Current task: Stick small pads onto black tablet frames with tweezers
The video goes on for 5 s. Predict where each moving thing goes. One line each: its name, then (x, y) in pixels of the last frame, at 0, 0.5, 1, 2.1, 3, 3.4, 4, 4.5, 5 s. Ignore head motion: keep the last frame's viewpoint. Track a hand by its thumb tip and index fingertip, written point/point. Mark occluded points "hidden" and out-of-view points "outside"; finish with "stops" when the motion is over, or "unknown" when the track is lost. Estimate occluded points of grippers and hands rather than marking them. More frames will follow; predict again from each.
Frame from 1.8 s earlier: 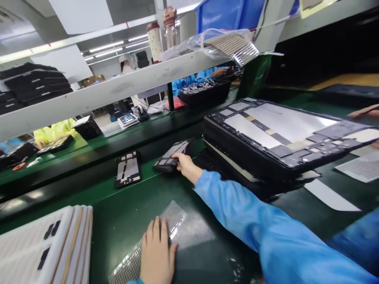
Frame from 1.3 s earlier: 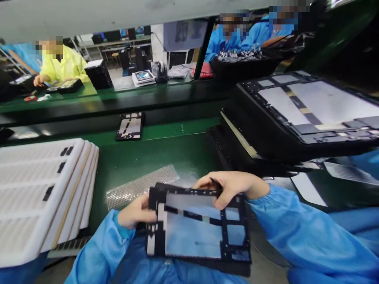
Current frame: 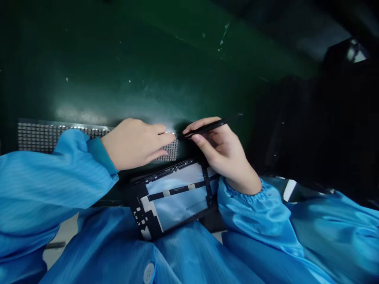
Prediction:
black tweezers: (210, 126) (206, 128) (186, 193) (202, 132) (227, 149) (205, 138) (239, 177) (242, 172) (207, 138)
right hand: (190, 135)/(188, 130) (189, 137)/(188, 133) (161, 187)/(163, 184) (184, 143)/(185, 139) (189, 157)/(189, 149) (181, 148)/(182, 141) (211, 170)/(215, 165) (205, 164)/(209, 156) (182, 150)/(182, 144)

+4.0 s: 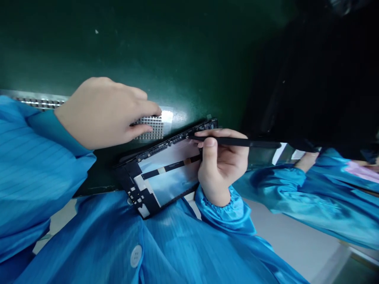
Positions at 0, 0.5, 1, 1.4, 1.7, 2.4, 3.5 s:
black tablet frame stack: (171, 169) (171, 169) (171, 169) (171, 169) (171, 169) (171, 169) (188, 169)
black tweezers: (236, 142) (239, 135) (200, 102) (238, 106) (241, 139) (198, 109) (256, 188)
left hand: (148, 119)/(151, 110) (151, 119)/(151, 112) (150, 120)/(150, 113) (165, 128)/(151, 115) (166, 128)/(148, 114) (149, 128)/(149, 115) (187, 184)/(156, 154)
right hand: (205, 140)/(209, 134) (198, 134)/(202, 124) (172, 121)/(171, 114) (200, 118)/(198, 115) (213, 136)/(216, 130) (172, 122)/(169, 117) (228, 184)/(233, 182)

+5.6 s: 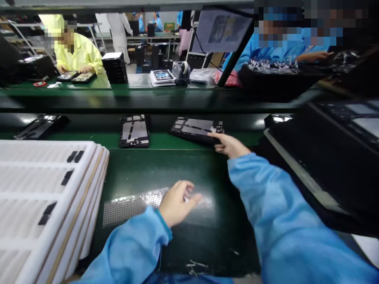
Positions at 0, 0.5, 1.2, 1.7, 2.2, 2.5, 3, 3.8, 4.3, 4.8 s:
black tablet frame stack: hidden (222, 272) (209, 265) stops
black tweezers: hidden (360, 281) (198, 196) (211, 209) (209, 251) (204, 210) (199, 205) (215, 253) (200, 206) (240, 225)
left hand: (199, 191)/(192, 185) (218, 254)/(207, 242) (174, 205)/(178, 204) (176, 206)/(177, 205) (179, 207)/(179, 204) (178, 209)/(178, 207) (179, 210)/(180, 208) stops

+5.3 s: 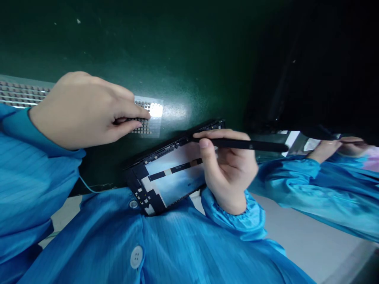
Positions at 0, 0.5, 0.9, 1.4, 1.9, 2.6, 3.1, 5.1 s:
black tablet frame stack: (173, 170) (173, 170) (173, 170) (173, 170) (173, 170) (173, 170) (185, 169) hidden
black tweezers: (240, 144) (182, 116) (221, 110) (245, 143) (183, 66) (274, 105) (259, 188) hidden
left hand: (142, 117)/(144, 114) (140, 117)/(143, 116) (140, 116)/(144, 115) (140, 115)/(142, 113) (135, 109)/(139, 106) (152, 122)/(141, 111) (155, 180)/(154, 144) (173, 83)/(161, 71)
right hand: (200, 140)/(204, 132) (156, 131)/(153, 125) (183, 125)/(180, 122) (210, 138)/(214, 133) (150, 90)/(156, 85) (235, 112)/(229, 110) (233, 181)/(236, 179) unknown

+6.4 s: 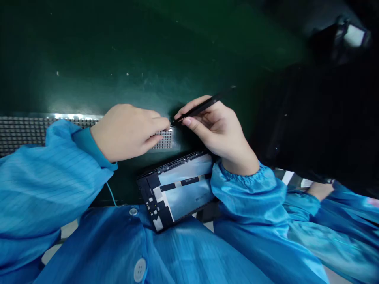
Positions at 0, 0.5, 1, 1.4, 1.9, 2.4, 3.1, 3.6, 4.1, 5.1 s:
black tweezers: (203, 106) (199, 185) (204, 178) (206, 122) (228, 167) (206, 186) (204, 125) (248, 167) (234, 133) (262, 163)
left hand: (156, 134)/(156, 131) (156, 133)/(157, 130) (153, 134)/(157, 131) (153, 134)/(157, 133) (152, 134)/(154, 134) (153, 134)/(156, 133) (155, 134)/(158, 133) (159, 136)/(157, 133) (159, 139)/(160, 133) (167, 137)/(159, 131)
right hand: (179, 122)/(179, 114) (178, 181)/(182, 176) (177, 174)/(180, 162) (179, 134)/(180, 127) (196, 162)/(201, 157) (175, 180)/(182, 170) (174, 137)/(178, 132) (216, 157)/(220, 155) (194, 143)/(194, 139) (230, 154)/(234, 153)

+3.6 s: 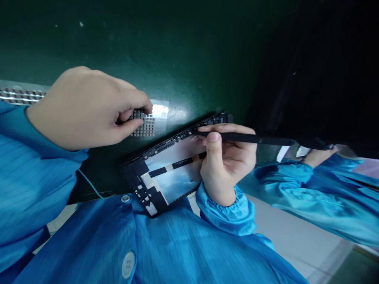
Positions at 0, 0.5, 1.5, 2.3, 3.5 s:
black tablet frame stack: (173, 166) (173, 166) (173, 166) (173, 166) (195, 163)
black tweezers: (246, 139) (229, 93) (262, 133) (191, 95) (269, 182)
left hand: (139, 115)/(139, 114) (140, 118)/(143, 113) (147, 114)/(142, 110) (135, 118)/(138, 115) (180, 156)/(162, 115)
right hand: (208, 132)/(213, 129) (178, 116)/(179, 111) (224, 128)/(230, 125) (153, 120)/(161, 110) (240, 178)/(246, 175)

